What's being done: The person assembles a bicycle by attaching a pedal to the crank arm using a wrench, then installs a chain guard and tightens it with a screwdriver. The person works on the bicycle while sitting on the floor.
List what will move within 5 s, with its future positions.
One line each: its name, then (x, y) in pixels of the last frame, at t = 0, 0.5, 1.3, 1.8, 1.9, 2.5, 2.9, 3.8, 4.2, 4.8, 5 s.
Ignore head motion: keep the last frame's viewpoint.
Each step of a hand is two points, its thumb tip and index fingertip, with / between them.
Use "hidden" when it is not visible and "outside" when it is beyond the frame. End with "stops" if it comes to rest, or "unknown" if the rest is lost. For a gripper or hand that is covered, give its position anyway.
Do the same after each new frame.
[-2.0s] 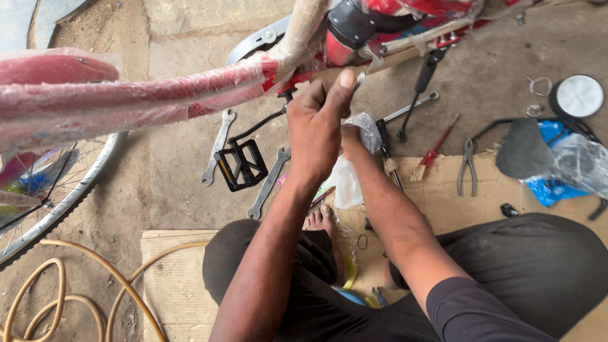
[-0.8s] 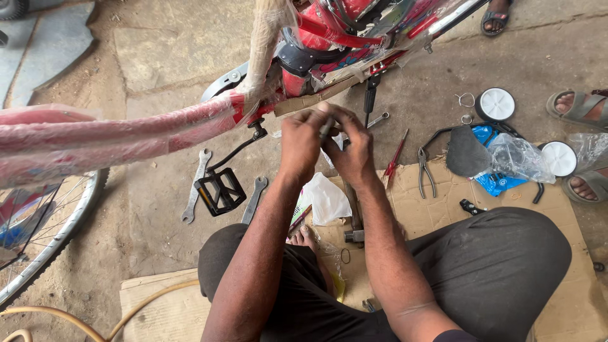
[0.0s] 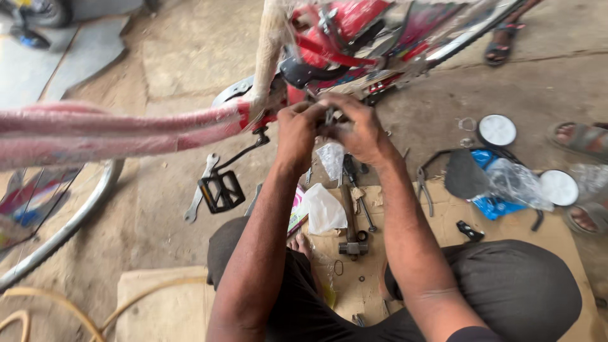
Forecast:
black bicycle ring lock: (310, 73) (310, 73) (334, 76) (349, 78) (353, 78) (331, 59) (324, 61) (324, 58) (326, 57) (323, 62) (319, 64)
small metal clamp bracket: (331, 116) (357, 103) hidden hidden hidden hidden hidden hidden hidden (355, 60) (355, 62)
left hand: (322, 104)/(327, 109) (309, 100)/(297, 95) unknown
right hand: (321, 129)/(324, 97) (359, 98)/(353, 98) unknown

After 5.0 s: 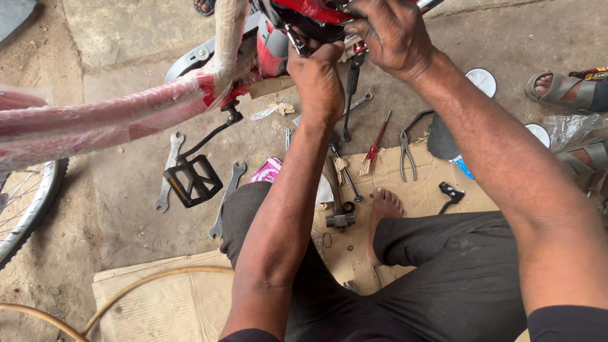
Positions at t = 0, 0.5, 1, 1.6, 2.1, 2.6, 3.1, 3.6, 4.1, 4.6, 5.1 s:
black bicycle ring lock: (312, 28) (316, 28) (307, 29) (307, 29) (307, 29) (307, 29) (307, 29) (307, 29) (307, 29) (307, 29) (297, 43)
left hand: (340, 44)/(323, 24) (347, 42)/(330, 21) (276, 65)/(278, 62) outside outside outside outside outside outside (204, 54)/(209, 59) (334, 44)/(330, 41)
right hand: (350, 23)/(355, 10) (348, 28)/(353, 5) (350, 25)/(361, 9) (350, 26)/(361, 3) (343, 37)/(352, 18) (341, 35)/(348, 17) (337, 29)/(344, 9) (336, 39)/(341, 20) (338, 39)/(345, 21) (339, 30)/(347, 12) (341, 30)/(342, 24)

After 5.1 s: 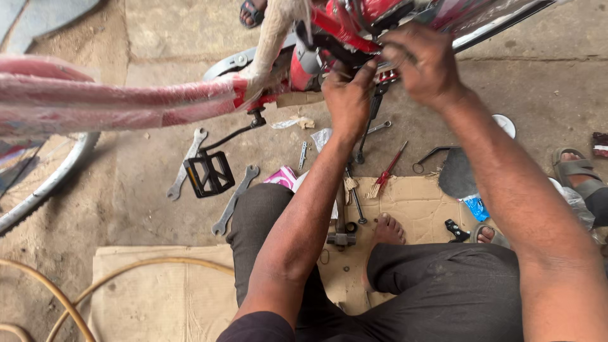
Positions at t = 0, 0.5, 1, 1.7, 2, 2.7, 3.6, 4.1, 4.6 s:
blue-handled pliers: hidden hidden hidden hidden hidden hidden hidden (440, 278) (553, 220)
black bicycle ring lock: (342, 53) (345, 52) (343, 50) (338, 55) (339, 51) hidden hidden hidden (362, 29)
left hand: (372, 62)/(369, 58) (374, 56)/(373, 51) (373, 58)/(375, 61) (375, 63)/(375, 59) (377, 57)/(380, 51) (303, 103)/(299, 103) (252, 119)/(251, 120) unknown
right hand: (383, 49)/(384, 43) (386, 41)/(387, 39) (385, 59)/(391, 36) (369, 54)/(381, 42) (377, 50)/(384, 40) (475, 155)/(477, 153) (363, 321)/(368, 317) (440, 273)/(442, 266) (569, 249)/(546, 213)

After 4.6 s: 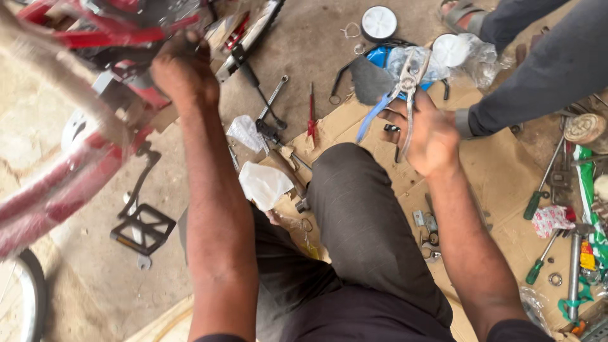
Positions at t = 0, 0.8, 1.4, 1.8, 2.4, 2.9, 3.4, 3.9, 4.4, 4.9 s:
blue-handled pliers: (403, 95) (288, 93) (270, 47) (217, 28) (211, 22) (224, 19) outside outside (217, 11) (199, 13)
left hand: (179, 32)/(183, 31) (173, 42)/(180, 41) (174, 34)/(178, 33) (174, 32)/(179, 30) (172, 33)/(176, 27) (171, 33)/(173, 28) (172, 32)/(172, 27) (169, 35)/(170, 29) (179, 35)/(180, 29) (180, 35)/(180, 28)
right hand: (423, 109)/(399, 93) (278, 75)/(277, 80) (269, 75)/(270, 72) (240, 44)/(210, 7) (231, 38)/(214, 3) (244, 16)/outside (162, 26)/(153, 11) (163, 10)/(163, 12) (250, 31)/outside (240, 8)/outside

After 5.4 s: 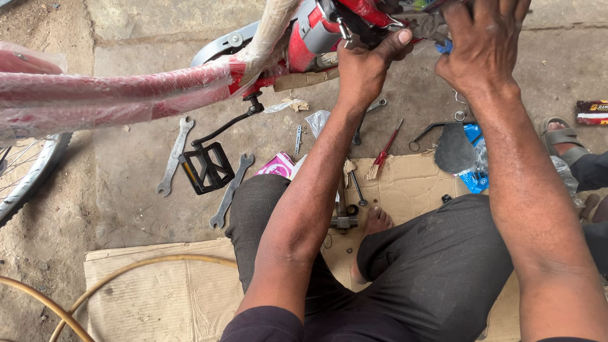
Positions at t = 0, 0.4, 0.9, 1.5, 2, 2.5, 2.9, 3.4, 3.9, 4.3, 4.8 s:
blue-handled pliers: (432, 28) (434, 25) (427, 22) (414, 21) (396, 32) hidden hidden hidden hidden (401, 19) (350, 117)
black bicycle ring lock: (364, 30) (366, 29) (363, 32) (351, 29) (347, 24) stops
left hand: (405, 34)/(399, 28) (408, 33)/(402, 27) (402, 34)/(395, 30) (357, 54)/(347, 44) outside outside outside outside outside outside (300, 23)/(299, 31)
right hand: (464, 44)/(454, 20) (464, 33)/(454, 4) (452, 32)/(450, 16) (381, 32)/(398, 16) (361, 51)/(385, 17) (360, 60)/(380, 36) (381, 70)/(397, 51) (377, 62)/(389, 46) (360, 60)/(367, 49) (369, 31)/(380, 22) (353, 129)/(354, 120)

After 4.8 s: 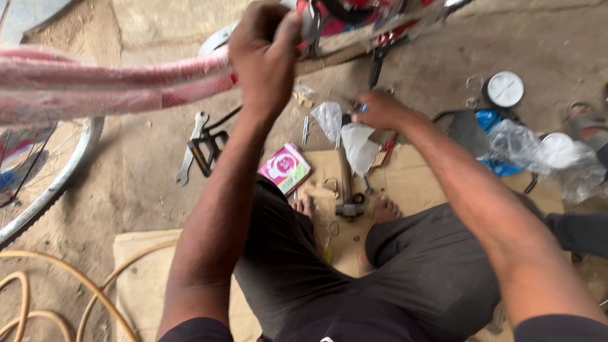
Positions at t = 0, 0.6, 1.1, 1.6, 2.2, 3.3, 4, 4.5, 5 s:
blue-handled pliers: (355, 106) (332, 193) stops
left hand: (290, 14)/(290, 23) (332, 29)/(332, 30) (317, 48)/(316, 44) (326, 69)/(324, 74) (316, 69)/(310, 65) (305, 50)/(303, 48) (302, 63)/(303, 66) (339, 37)/(359, 41) (362, 13)/outside
right hand: (359, 119)/(361, 110) (305, 136)/(310, 132) (324, 58)/(321, 50) (315, 119)/(319, 127) (320, 129)/(321, 126) (297, 125)/(303, 114) (308, 122)/(310, 126) (353, 62)/(352, 55) (383, 0)/outside

